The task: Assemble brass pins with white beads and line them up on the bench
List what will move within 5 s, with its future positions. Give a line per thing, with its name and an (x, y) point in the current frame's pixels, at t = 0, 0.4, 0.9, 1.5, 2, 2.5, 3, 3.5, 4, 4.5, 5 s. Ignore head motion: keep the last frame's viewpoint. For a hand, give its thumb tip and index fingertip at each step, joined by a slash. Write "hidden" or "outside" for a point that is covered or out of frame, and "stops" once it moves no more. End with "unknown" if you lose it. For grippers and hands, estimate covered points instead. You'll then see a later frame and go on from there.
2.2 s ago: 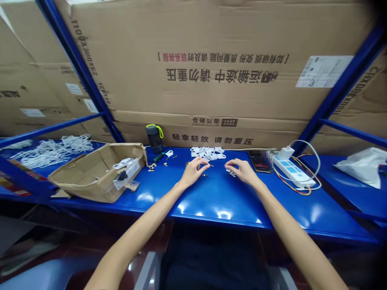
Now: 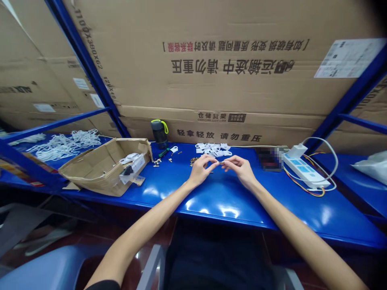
brass pin: (221, 164) (221, 164) (220, 164) (221, 164) (220, 164) (220, 165) (220, 166) (220, 166) (216, 167) (210, 169) (210, 170)
white bead: (223, 164) (222, 164) (222, 164) (223, 164) (222, 164) (222, 165) (221, 166) (220, 166) (216, 167) (210, 169) (209, 170)
left hand: (219, 164)/(218, 163) (219, 164)/(218, 163) (219, 164)/(218, 164) (219, 165)/(218, 164) (218, 165)/(218, 164) (219, 165)/(218, 164) (219, 168)/(219, 166) (219, 168)/(220, 166) (214, 168)/(215, 167) (209, 168)/(208, 169) (208, 170)/(209, 171)
right hand: (225, 162)/(225, 163) (224, 164)/(223, 161) (223, 166)/(223, 163) (223, 166)/(223, 163) (223, 165)/(223, 165) (223, 166)/(223, 166) (222, 167)/(222, 167) (222, 167)/(220, 167) (218, 167)/(217, 169) (214, 169)/(211, 170) (213, 170)/(212, 171)

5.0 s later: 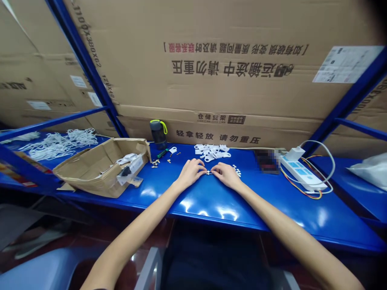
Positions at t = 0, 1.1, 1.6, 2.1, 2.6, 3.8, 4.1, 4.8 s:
brass pin: hidden hidden hidden hidden (196, 165) (208, 166) (213, 165) (215, 164)
white bead: hidden hidden hidden hidden (233, 167) (220, 165) (215, 168) (217, 165)
left hand: (207, 172)/(207, 173) (205, 167)/(205, 169) (199, 166)/(198, 163) (198, 164)/(198, 165) (196, 165)/(195, 166) (207, 164)/(207, 167) (211, 163)/(211, 166) (213, 164)/(213, 165)
right hand: (212, 172)/(211, 173) (213, 171)/(211, 172) (232, 170)/(231, 169) (234, 169)/(232, 170) (235, 169)/(233, 169) (222, 167)/(219, 167) (218, 170)/(215, 169) (219, 167)/(217, 166)

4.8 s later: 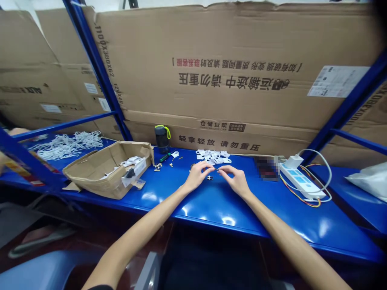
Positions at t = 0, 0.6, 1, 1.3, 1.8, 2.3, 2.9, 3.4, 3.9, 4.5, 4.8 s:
brass pin: (216, 169) (217, 169) (217, 169) (218, 170) (217, 169) (217, 172) (218, 171) (214, 172) (211, 175) stops
white bead: (218, 170) (219, 169) (219, 170) (220, 170) (219, 170) (218, 172) (218, 171) (214, 172) (210, 175) stops
left hand: (214, 169)/(215, 170) (214, 169)/(214, 169) (214, 169)/(214, 169) (215, 170)/(215, 170) (215, 170)/(215, 169) (217, 173)/(217, 173) (217, 174)/(217, 173) (213, 173)/(213, 172) (209, 173)/(209, 175) (207, 172)/(207, 174) (199, 166)/(198, 166)
right hand: (220, 172)/(218, 171) (221, 170)/(221, 168) (222, 170)/(223, 168) (220, 171)/(221, 170) (220, 172)/(221, 170) (218, 174)/(217, 173) (219, 172)/(217, 173) (217, 172)/(216, 173) (213, 174)/(212, 176) (212, 175)/(210, 176) (226, 168)/(223, 166)

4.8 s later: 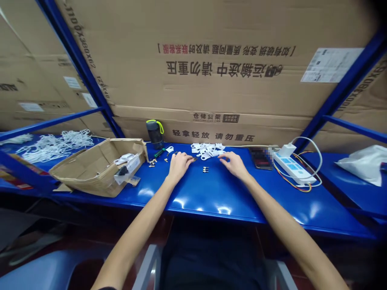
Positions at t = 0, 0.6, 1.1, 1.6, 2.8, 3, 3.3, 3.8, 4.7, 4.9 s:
brass pin: hidden hidden (188, 157) (189, 168) (185, 166) (187, 166) (187, 164) (194, 154) (215, 161) (215, 162)
white bead: hidden hidden hidden (230, 165) (230, 164) (230, 164) (230, 164) (223, 161) (218, 162) (217, 163)
left hand: (194, 160)/(194, 160) (193, 161)/(192, 162) (189, 157)/(189, 158) (190, 168)/(186, 165) (186, 168)/(186, 165) (188, 167)/(187, 165) (188, 163)/(188, 164) (195, 155)/(195, 155) (214, 161)/(214, 162) (214, 163)/(214, 163)
right hand: (221, 160)/(218, 159) (230, 164)/(229, 165) (230, 165)/(231, 166) (230, 166)/(232, 167) (232, 168)/(231, 166) (232, 167)/(231, 167) (231, 167)/(230, 167) (223, 161)/(224, 161) (218, 163)/(219, 162) (217, 164)/(219, 163)

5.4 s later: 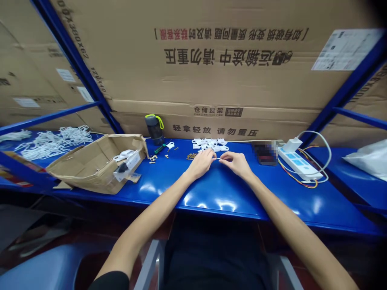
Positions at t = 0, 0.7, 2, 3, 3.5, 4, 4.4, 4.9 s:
brass pin: (218, 159) (218, 158) (218, 155) (214, 157) (209, 159) (207, 161) stops
white bead: (220, 160) (219, 159) (219, 155) (214, 157) (209, 159) (206, 161) stops
left hand: (217, 159)/(216, 159) (217, 159)/(216, 159) (217, 156)/(217, 156) (214, 158)/(214, 158) (208, 159)/(208, 160) stops
right hand: (220, 160)/(220, 160) (220, 161)/(219, 162) (220, 156)/(220, 157) (217, 159)/(214, 159) (211, 159)/(208, 160) stops

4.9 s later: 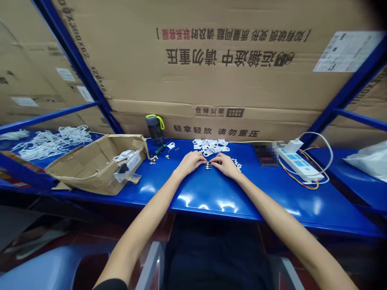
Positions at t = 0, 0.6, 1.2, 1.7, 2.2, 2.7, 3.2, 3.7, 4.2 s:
left hand: (207, 161)/(207, 163) (197, 156)/(197, 156) (192, 156)/(192, 155) (191, 159)/(190, 159) (197, 174)/(196, 164) (201, 182)/(199, 171) stops
right hand: (212, 163)/(209, 162) (234, 157)/(229, 158) (234, 159)/(233, 160) (236, 160)/(234, 161) (222, 174)/(222, 161) (222, 187)/(222, 173) (222, 186)/(220, 175) stops

